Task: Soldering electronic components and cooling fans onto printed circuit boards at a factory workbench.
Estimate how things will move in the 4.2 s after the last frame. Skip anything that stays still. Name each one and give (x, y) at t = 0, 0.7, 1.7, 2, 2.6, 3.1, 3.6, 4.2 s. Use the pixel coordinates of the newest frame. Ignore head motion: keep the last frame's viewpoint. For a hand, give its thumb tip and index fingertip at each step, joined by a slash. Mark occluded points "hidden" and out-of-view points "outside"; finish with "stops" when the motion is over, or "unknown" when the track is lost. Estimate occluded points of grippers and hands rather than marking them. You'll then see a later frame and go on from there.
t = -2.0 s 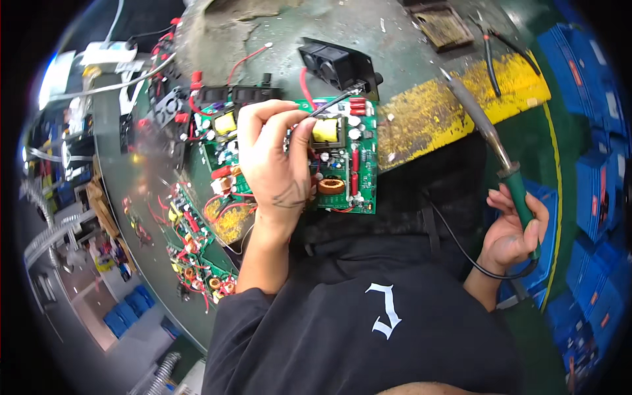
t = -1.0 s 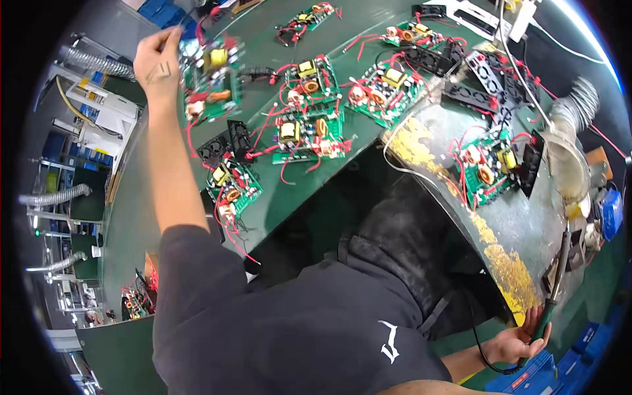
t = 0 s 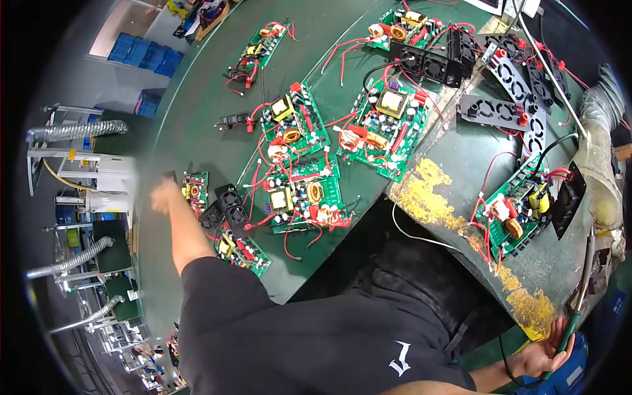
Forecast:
green-handled soldering iron: (580, 301) (564, 331) (554, 330) (569, 314) (558, 324) (560, 319) (566, 320) (566, 331)
green circuit board with fan panel: (259, 49) (246, 49) (206, 65) (178, 102) (498, 263) outside (228, 60) (232, 80)
left hand: (157, 184)/(158, 196) (228, 67)/(224, 71) (176, 75)/(168, 71) (129, 83)/(131, 75) (267, 89)/(311, 50) outside (199, 83)/(195, 82) (388, 8)/(379, 8)
right hand: (564, 350)/(573, 326) (541, 377)/(552, 358) (532, 375)/(545, 355) (549, 355)/(560, 333) (540, 365)/(550, 346) (542, 362)/(551, 345) (548, 364)/(557, 345) (544, 376)/(556, 358)

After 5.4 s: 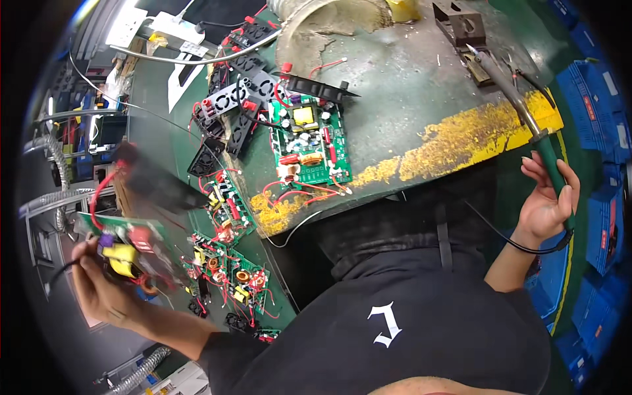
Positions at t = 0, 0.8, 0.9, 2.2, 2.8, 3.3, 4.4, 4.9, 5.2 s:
green-handled soldering iron: (534, 130) (570, 171) (570, 169) (567, 164) (571, 168) (570, 170) (562, 150) (537, 183) (530, 186)
green circuit board with fan panel: (130, 252) (439, 135) (434, 132) (404, 129) (402, 128) (405, 126) (394, 112) stops
silver solder wire: (284, 244) (284, 244) (284, 244) (284, 244) (284, 244) (284, 244) (304, 231) (315, 133) (347, 119)
left hand: (85, 255)/(86, 240) (383, 93)/(384, 83) (378, 87)/(378, 79) (445, 78)/(484, 55) (436, 70)/(450, 61) (447, 76)/(454, 64) (292, 241)/(291, 237) (420, 129)/(416, 130) (436, 121)/(434, 118)
right hand: (568, 189)/(556, 156) (584, 225)/(580, 197) (584, 224)/(580, 196) (585, 216)/(578, 188) (588, 221)/(582, 193) (587, 225)/(582, 195) (588, 209)/(577, 177) (572, 237)/(561, 204) (566, 232)/(553, 203)

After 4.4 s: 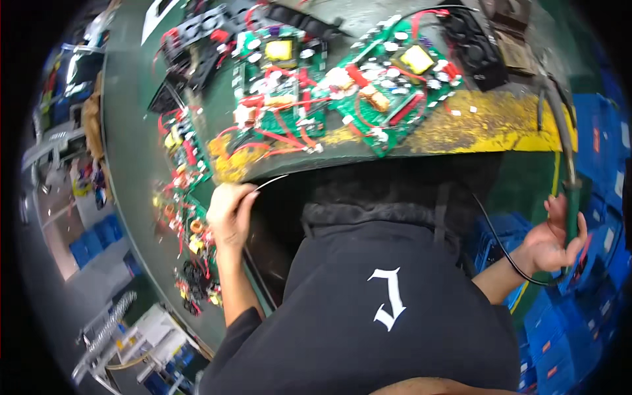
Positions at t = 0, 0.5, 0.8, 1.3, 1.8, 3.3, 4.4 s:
green-handled soldering iron: (571, 176) (537, 198) (529, 199) (523, 189) hidden (523, 186) (534, 192)
silver solder wire: (265, 184) (305, 60) (366, 50) (410, 43) (407, 42) (343, 52) (283, 58)
left hand: (250, 193)/(248, 189) (430, 95)/(425, 94) (449, 91)/(449, 87) (453, 79)/(445, 81) (452, 85)/(452, 85) (456, 94)/(456, 90) (432, 27)/(423, 16)
right hand: (576, 247)/(576, 210) (555, 270)/(555, 232) (552, 263)/(549, 228) (550, 248)/(544, 214) unknown

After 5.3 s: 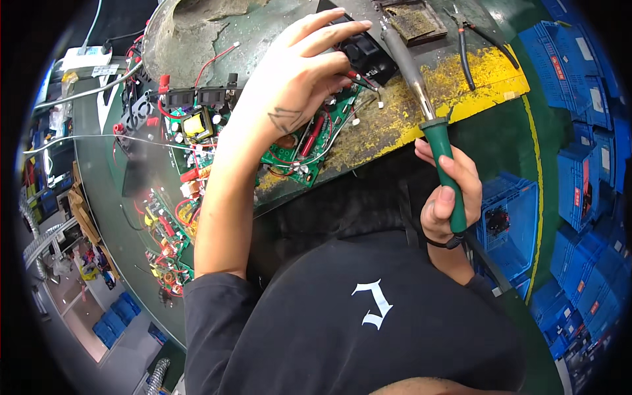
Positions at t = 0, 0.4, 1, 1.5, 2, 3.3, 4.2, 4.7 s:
green-handled soldering iron: (430, 116) (448, 123) (449, 184) (440, 169) (431, 173) (442, 172) (439, 169) (444, 163)
left hand: (345, 80)/(340, 72) (373, 77)/(365, 71) (351, 83)/(348, 76) (357, 79)/(350, 75) (351, 79)/(346, 76) unknown
right hand: (448, 182)/(448, 153) (469, 200)/(468, 160) (482, 254)/(476, 218) (475, 240)/(468, 202) (452, 241)/(451, 211) (472, 242)/(469, 205) (469, 235)/(464, 205) (481, 219)/(473, 192)

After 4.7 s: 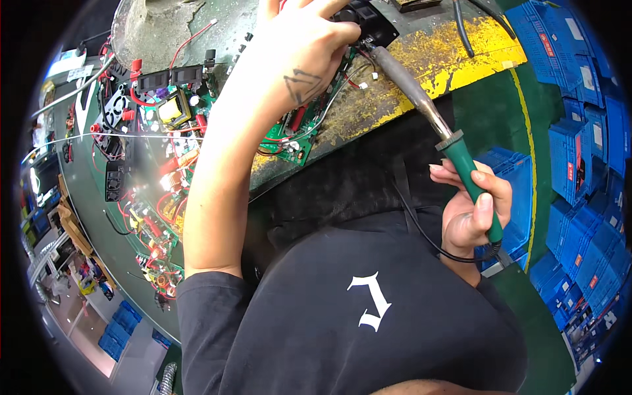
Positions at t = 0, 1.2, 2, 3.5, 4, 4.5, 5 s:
green-handled soldering iron: (444, 134) (492, 141) (473, 61) (492, 60) (501, 65) (474, 40) (492, 53)
left hand: (346, 44)/(348, 42) (345, 46)/(345, 43) (334, 46)/(335, 43) (337, 47)/(337, 44) (332, 47)/(340, 42) (337, 44)/(335, 44) (338, 43)/(336, 42)
right hand: (487, 194)/(478, 165) (526, 197)/(515, 169) (512, 129)/(503, 103) (547, 96)/(526, 85) (547, 114)/(535, 91) (525, 87)/(517, 62) (543, 105)/(535, 75)

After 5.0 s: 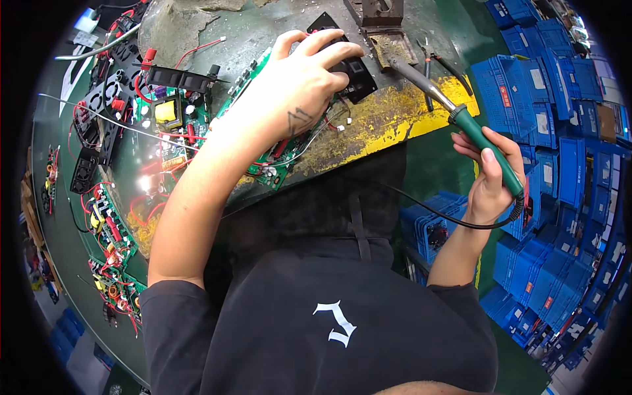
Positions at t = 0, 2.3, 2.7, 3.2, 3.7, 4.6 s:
green-handled soldering iron: (451, 109) (494, 173) (493, 175) (498, 170) (481, 99) (388, 12)
green circuit board with fan panel: (282, 145) (283, 130) (296, 129) (274, 127) (57, 314) (158, 361)
left hand: (327, 86)/(326, 86) (310, 76)/(309, 68) (312, 67)/(312, 59) (254, 16)/(268, 18) unknown
right hand: (488, 149)/(485, 125) (507, 223)/(509, 197) (506, 225)/(508, 199) (510, 221)/(511, 198) (518, 159)/(512, 130) (468, 65)/(447, 31)

